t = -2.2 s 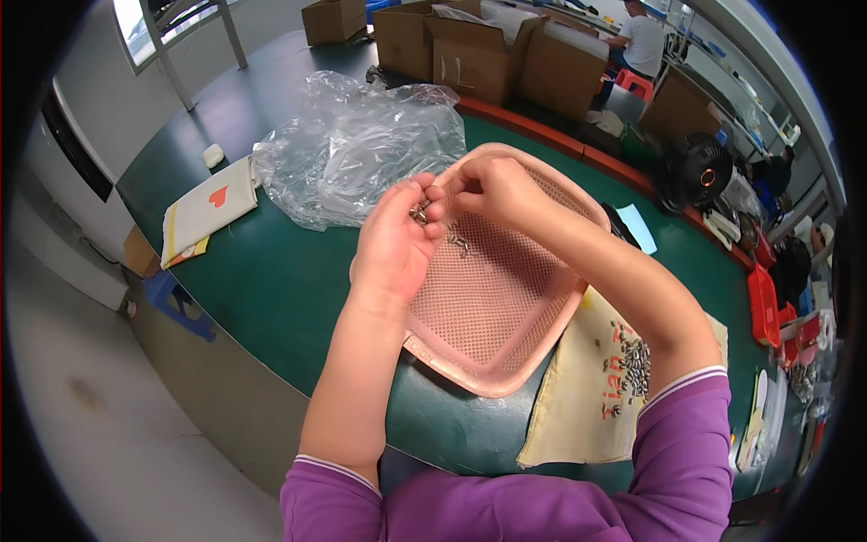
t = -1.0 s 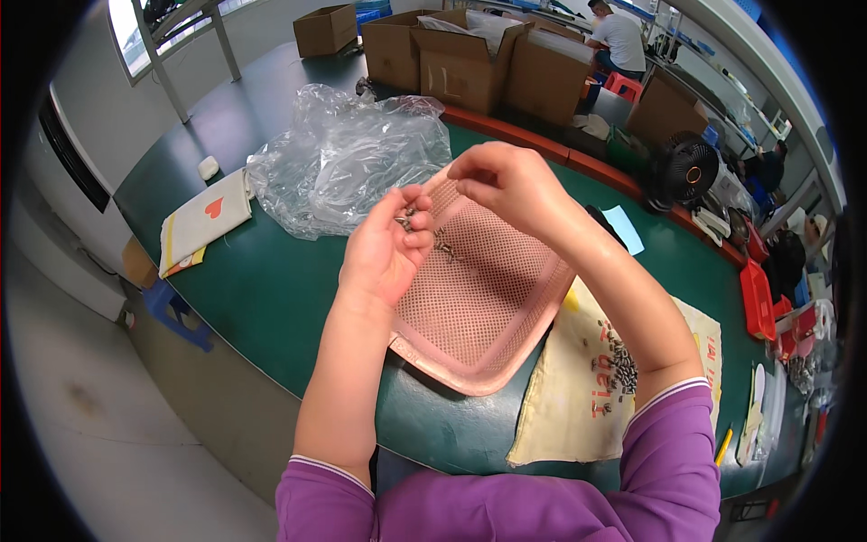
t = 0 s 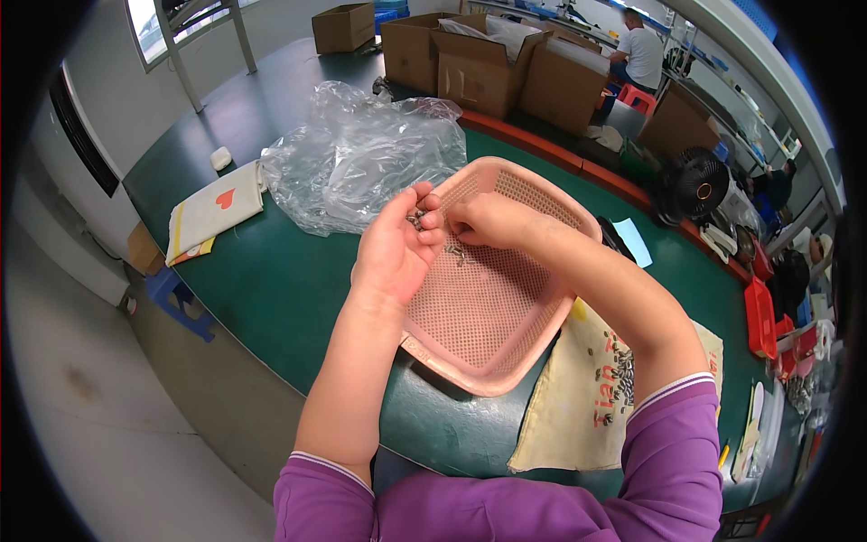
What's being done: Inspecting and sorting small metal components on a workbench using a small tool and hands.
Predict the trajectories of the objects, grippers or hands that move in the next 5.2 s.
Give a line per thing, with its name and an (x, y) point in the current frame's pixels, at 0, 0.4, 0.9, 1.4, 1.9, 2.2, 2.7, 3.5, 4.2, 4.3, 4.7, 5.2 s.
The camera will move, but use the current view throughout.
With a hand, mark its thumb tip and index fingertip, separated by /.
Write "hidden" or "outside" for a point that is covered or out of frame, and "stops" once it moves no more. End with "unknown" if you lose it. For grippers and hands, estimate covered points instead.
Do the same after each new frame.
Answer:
handful of small metal pellets: (416, 217) (432, 230) (447, 236) (453, 242) (413, 218) stops
small metal pellet: (457, 230) (473, 207) (491, 214) (495, 218) hidden hidden hidden hidden hidden hidden hidden hidden
left hand: (407, 188)/(423, 186) (430, 197)/(440, 196) (449, 204)/(462, 206) (453, 206)/(476, 210) (401, 188)/(424, 191) (402, 188)/(422, 189) (406, 185)/(427, 188) (413, 184)/(435, 186) stops
right hand: (463, 239)/(458, 231) (473, 210)/(472, 204) (494, 216)/(488, 213) (499, 223)/(494, 214) (476, 207)/(471, 199) (465, 245)/(452, 243) (465, 252)/(452, 250) (472, 256)/(466, 247) (476, 261)/(470, 252) (477, 264)/(470, 255) (480, 260)/(471, 258) (482, 258)/(466, 265)

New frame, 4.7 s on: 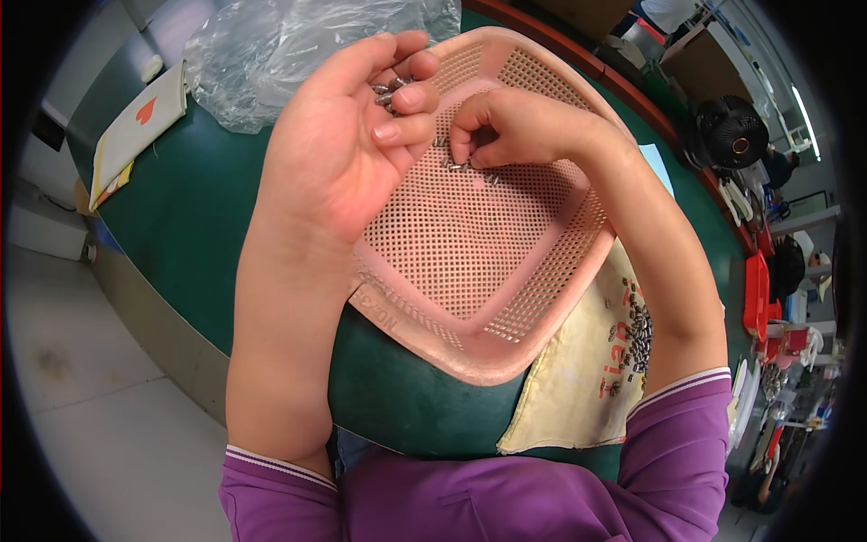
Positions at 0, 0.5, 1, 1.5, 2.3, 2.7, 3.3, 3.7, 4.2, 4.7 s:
left hand: (382, 39)/(420, 41) (376, 39)/(417, 40) (373, 41)/(415, 40) (374, 40)/(415, 41) (372, 41)/(410, 40) (373, 39)/(409, 42) (375, 38)/(410, 42) (376, 40)/(410, 42) (375, 37)/(410, 42) (390, 67)/(408, 43)
right hand: (473, 162)/(460, 158) (475, 160)/(452, 167) (464, 151)/(441, 154) (466, 156)/(442, 159) (469, 156)/(441, 160) (470, 137)/(442, 131) (472, 140)/(444, 136) (466, 143)/(434, 136) (468, 140)/(442, 135) (549, 119)/(526, 93)

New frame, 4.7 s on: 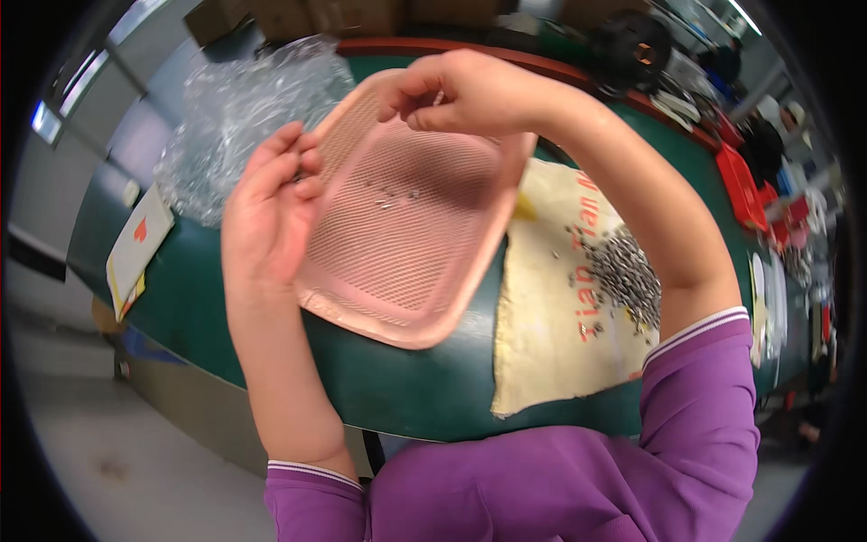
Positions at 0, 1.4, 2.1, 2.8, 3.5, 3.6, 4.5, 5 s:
row of small metal pellets: hidden (622, 321) (622, 339) stops
left hand: (288, 150)/(296, 125) (603, 329)/(617, 309) (602, 342)/(610, 328) (608, 349)/(611, 338) (606, 347)/(615, 333) (606, 349)/(615, 335) (592, 349)/(604, 337) (601, 346)/(610, 333)
right hand: (418, 128)/(394, 118) (635, 322)/(635, 314) (638, 339)/(639, 330) (635, 352)/(636, 339) (635, 347)/(635, 337) (634, 347)/(635, 337) (648, 338)/(649, 331) (638, 349)/(647, 341)

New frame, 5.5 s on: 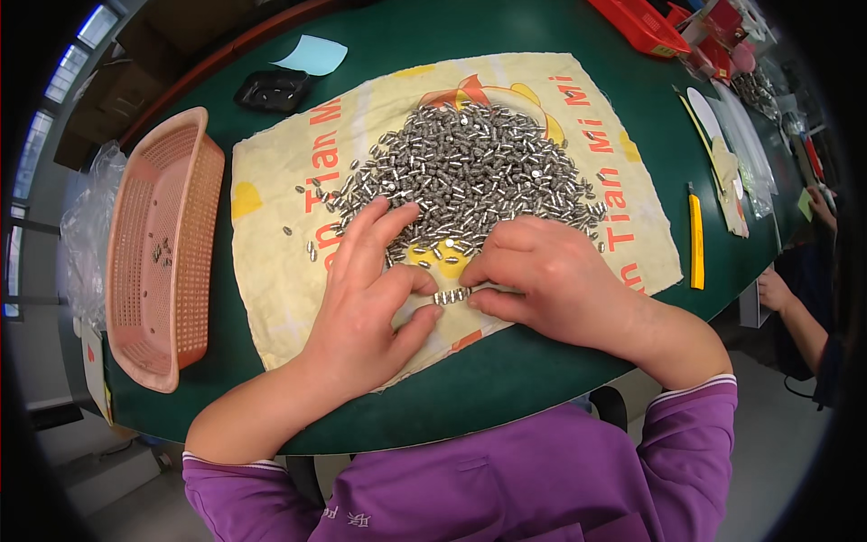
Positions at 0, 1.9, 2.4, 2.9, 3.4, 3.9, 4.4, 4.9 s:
yellow utility knife: (696, 238) (696, 238) (696, 238) (696, 238) (692, 229) (537, 336) (433, 355) (427, 358)
small metal pellet: (438, 298) (431, 301) (431, 301) (428, 295) (376, 353) (379, 357) stops
right hand: (483, 302)/(480, 282) (498, 317)/(480, 302) (501, 236)/(488, 220) (498, 215)/(489, 201) (688, 233)/(712, 203) (546, 374)/(546, 337) (473, 386)/(432, 360) (468, 396)/(425, 366)

